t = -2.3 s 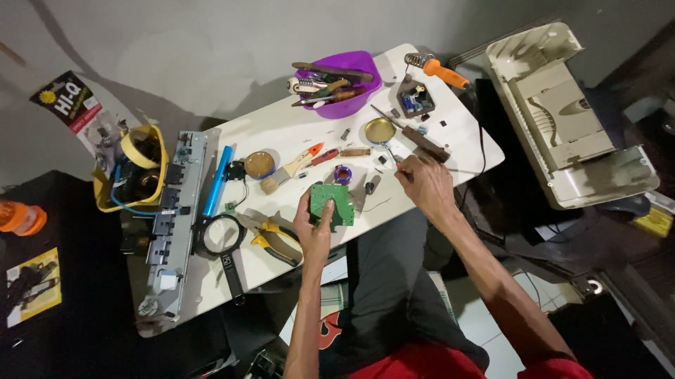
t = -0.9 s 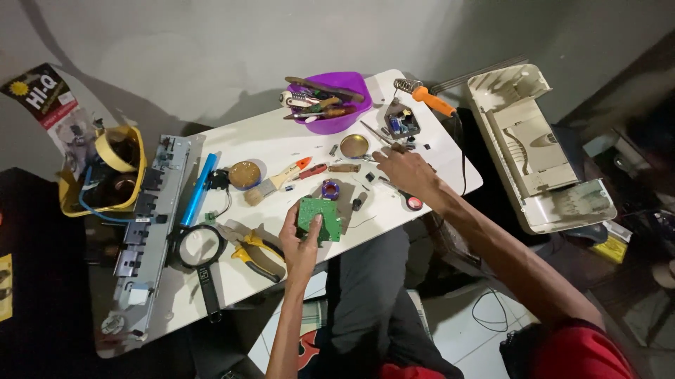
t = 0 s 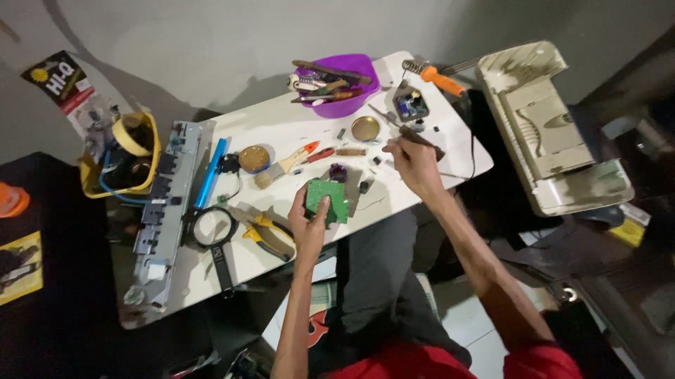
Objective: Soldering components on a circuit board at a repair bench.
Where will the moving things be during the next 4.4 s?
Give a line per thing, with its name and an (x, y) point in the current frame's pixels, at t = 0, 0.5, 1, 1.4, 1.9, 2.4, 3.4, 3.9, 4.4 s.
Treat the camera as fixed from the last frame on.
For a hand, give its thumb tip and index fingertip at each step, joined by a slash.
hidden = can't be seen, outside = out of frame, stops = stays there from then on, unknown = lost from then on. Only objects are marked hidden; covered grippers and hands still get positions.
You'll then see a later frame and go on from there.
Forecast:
green circuit board: (327, 201) (334, 204) (338, 204) (338, 208) (340, 206) (326, 204) (323, 200) (318, 201) (315, 202)
thin metal tool with orange grip: (427, 171) (392, 194) (388, 202) (386, 194) (375, 198) (375, 197) (378, 211) (372, 214) (370, 216)
left hand: (330, 198)/(318, 182) (334, 199)/(325, 183) (341, 198)/(330, 180) (339, 203)/(330, 183) (345, 204)/(331, 183) (328, 195)/(310, 195) (331, 191)/(313, 188) (321, 191)/(302, 195) (317, 201)/(296, 205)
right hand: (389, 144)/(383, 149) (399, 186)/(381, 191) (377, 203)/(377, 195) (378, 201)/(399, 165) (362, 201)/(363, 199) (375, 207)/(364, 187) (361, 206)/(363, 201) (355, 206)/(358, 206) (357, 208)/(357, 207)

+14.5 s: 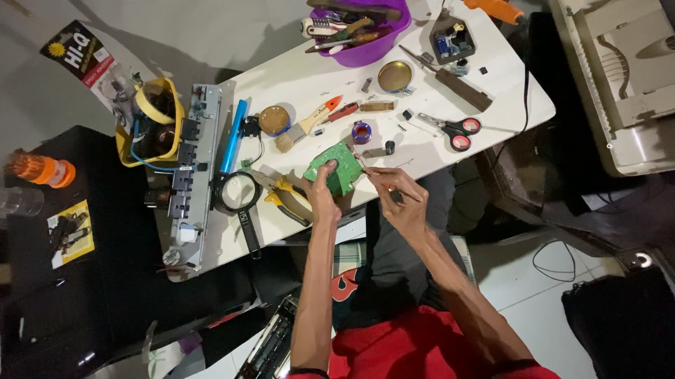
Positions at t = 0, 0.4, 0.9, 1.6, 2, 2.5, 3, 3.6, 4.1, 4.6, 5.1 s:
left hand: (332, 161)/(307, 165) (329, 160)/(310, 164) (331, 156)/(312, 163) (328, 161)/(308, 163) (327, 162)/(308, 168) (335, 154)/(314, 162) (332, 162)/(318, 165) (328, 155)/(308, 160) (329, 152)/(306, 158) (338, 148)/(312, 155) (329, 161)/(307, 166)

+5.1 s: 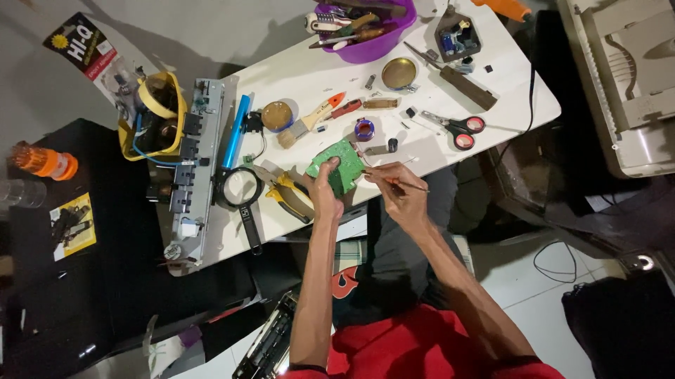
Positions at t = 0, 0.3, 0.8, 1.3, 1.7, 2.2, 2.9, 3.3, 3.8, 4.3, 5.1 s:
left hand: (333, 157)/(310, 163) (337, 156)/(316, 160) (335, 155)/(312, 160) (341, 151)/(313, 156) (340, 148)/(312, 154) (342, 146)/(311, 155) (338, 151)/(311, 156) (337, 155)/(310, 160) (342, 148)/(315, 152) (337, 152)/(312, 157) (343, 149)/(311, 158)

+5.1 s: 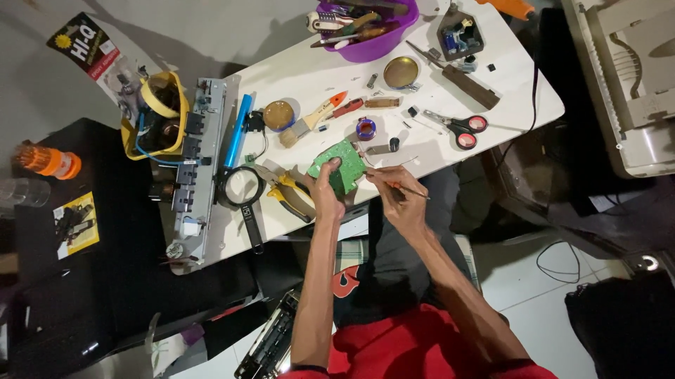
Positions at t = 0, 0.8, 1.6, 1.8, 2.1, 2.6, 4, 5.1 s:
right hand: (375, 172)/(376, 169) (363, 181)/(361, 178) (363, 181)/(361, 180) (363, 180)/(360, 181) (362, 182)/(359, 182) (367, 177)/(364, 177) stops

